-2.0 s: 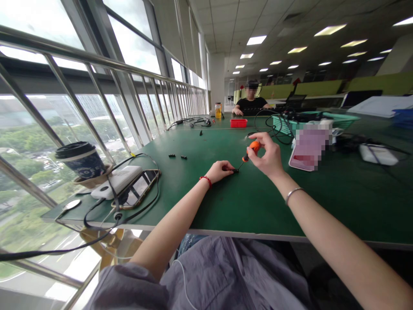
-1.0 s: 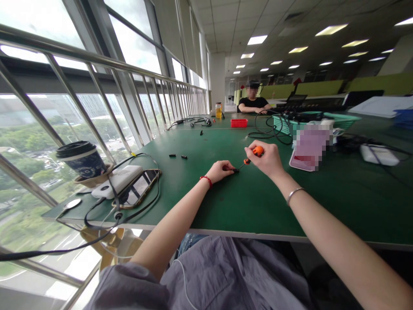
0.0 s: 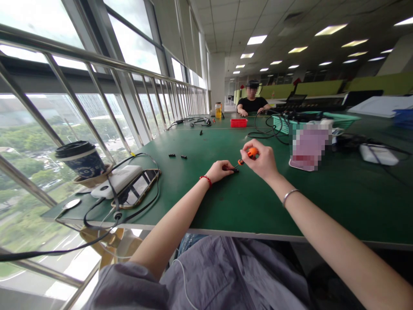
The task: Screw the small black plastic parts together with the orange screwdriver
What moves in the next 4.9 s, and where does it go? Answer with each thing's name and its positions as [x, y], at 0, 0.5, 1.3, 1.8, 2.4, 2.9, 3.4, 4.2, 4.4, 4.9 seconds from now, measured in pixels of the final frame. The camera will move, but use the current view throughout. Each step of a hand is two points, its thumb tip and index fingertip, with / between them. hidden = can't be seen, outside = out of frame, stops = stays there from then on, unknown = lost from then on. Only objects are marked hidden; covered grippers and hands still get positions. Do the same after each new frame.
right hand: [241, 152]/[245, 154] [239, 153]/[243, 145] [239, 153]/[243, 149] [239, 153]/[242, 148] [241, 155]/[243, 139] [240, 155]/[241, 144] [240, 155]/[240, 147] [240, 154]/[241, 143] [240, 153]/[241, 147] [241, 154]/[241, 143]

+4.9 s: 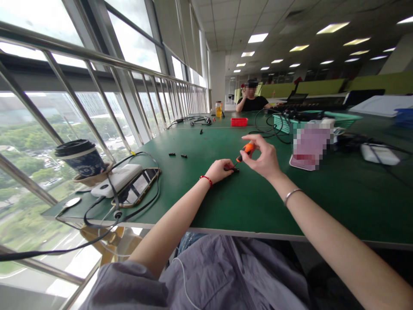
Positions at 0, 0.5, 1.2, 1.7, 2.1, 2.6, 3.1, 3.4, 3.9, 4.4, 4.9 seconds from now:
orange screwdriver: [246, 151] [246, 152] [257, 150] [245, 166] [244, 166] [245, 163] [244, 163] [248, 157] [254, 156] [256, 159] [257, 160]
small black plastic part: [235, 170] [235, 170] [235, 170] [235, 169] [235, 168] [234, 168] [235, 167] [235, 169] [235, 170] [235, 169] [193, 160]
left hand: [232, 172]/[233, 171] [232, 172]/[233, 171] [231, 172]/[233, 170] [233, 171]/[233, 171] [234, 170]/[233, 170] [231, 167]/[231, 167] [233, 167]/[233, 167] [232, 167]/[233, 166] [235, 173]/[235, 173] [233, 172]/[233, 171] [193, 161]/[193, 161]
right hand: [242, 153]/[242, 142] [240, 153]/[241, 145] [243, 151]/[242, 155] [239, 173]/[239, 169] [239, 171]/[237, 169] [239, 169]/[238, 165] [237, 167]/[236, 166] [240, 163]/[240, 161] [244, 160]/[244, 159] [251, 163]/[248, 160] [251, 164]/[249, 162]

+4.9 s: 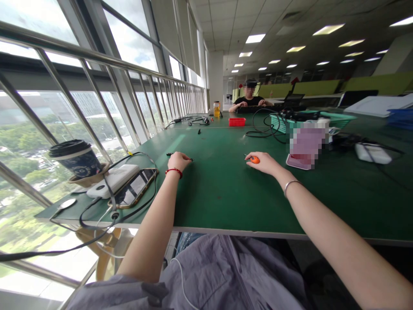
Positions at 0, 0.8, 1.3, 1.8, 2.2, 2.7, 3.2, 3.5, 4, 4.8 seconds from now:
orange screwdriver: [254, 159] [254, 160] [254, 160] [253, 160] [249, 159] [245, 163] [242, 166] [242, 166] [252, 149] [256, 149]
small black plastic part: [191, 160] [190, 162] [190, 162] [190, 162] [215, 167] [234, 169] stops
left hand: [191, 161]/[190, 162] [189, 163]/[187, 162] [189, 163]/[188, 162] [190, 164]/[188, 163] [216, 169]/[212, 168] [234, 172]/[232, 171] stops
right hand: [248, 164]/[246, 162] [248, 164]/[246, 162] [248, 165]/[246, 162] [248, 165]/[245, 162] [243, 164]/[242, 163] [238, 170]/[237, 168] [238, 172]/[237, 170] [238, 172]/[236, 170] [247, 153]/[248, 149] [251, 150]/[256, 152]

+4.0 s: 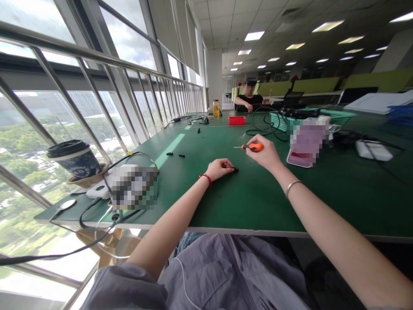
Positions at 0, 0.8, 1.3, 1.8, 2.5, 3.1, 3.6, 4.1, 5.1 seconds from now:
right hand: [247, 151]/[249, 147] [252, 148]/[256, 150] [246, 151]/[250, 153] [245, 152]/[249, 154] [248, 147]/[254, 151] [248, 144]/[253, 142] [246, 146]/[252, 138] [245, 144]/[251, 142] [252, 142]/[254, 134]

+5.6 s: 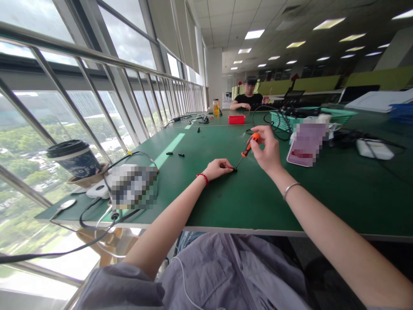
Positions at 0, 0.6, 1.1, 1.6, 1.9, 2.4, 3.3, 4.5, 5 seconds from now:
orange screwdriver: [250, 145] [252, 149] [241, 165] [242, 163] [241, 163] [240, 166] [241, 163] [254, 149] [254, 149]
right hand: [250, 141]/[252, 133] [244, 144]/[246, 147] [236, 172]/[236, 170] [237, 170]/[236, 168] [237, 170]/[237, 169] [237, 172]/[237, 170] [237, 170]/[238, 169] [250, 137]/[253, 151] [249, 138]/[254, 151]

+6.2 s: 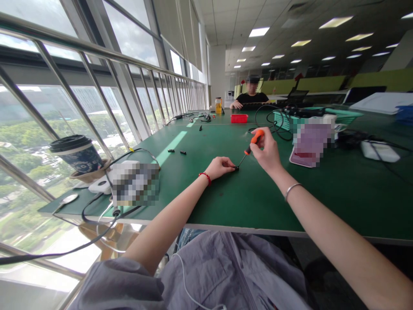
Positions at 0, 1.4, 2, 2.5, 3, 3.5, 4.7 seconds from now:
right hand: [249, 144]/[251, 137] [242, 148]/[246, 143] [245, 147]/[247, 140] [245, 148]/[246, 141] [243, 149]/[244, 141] [244, 149]/[246, 138] [247, 143]/[251, 149]

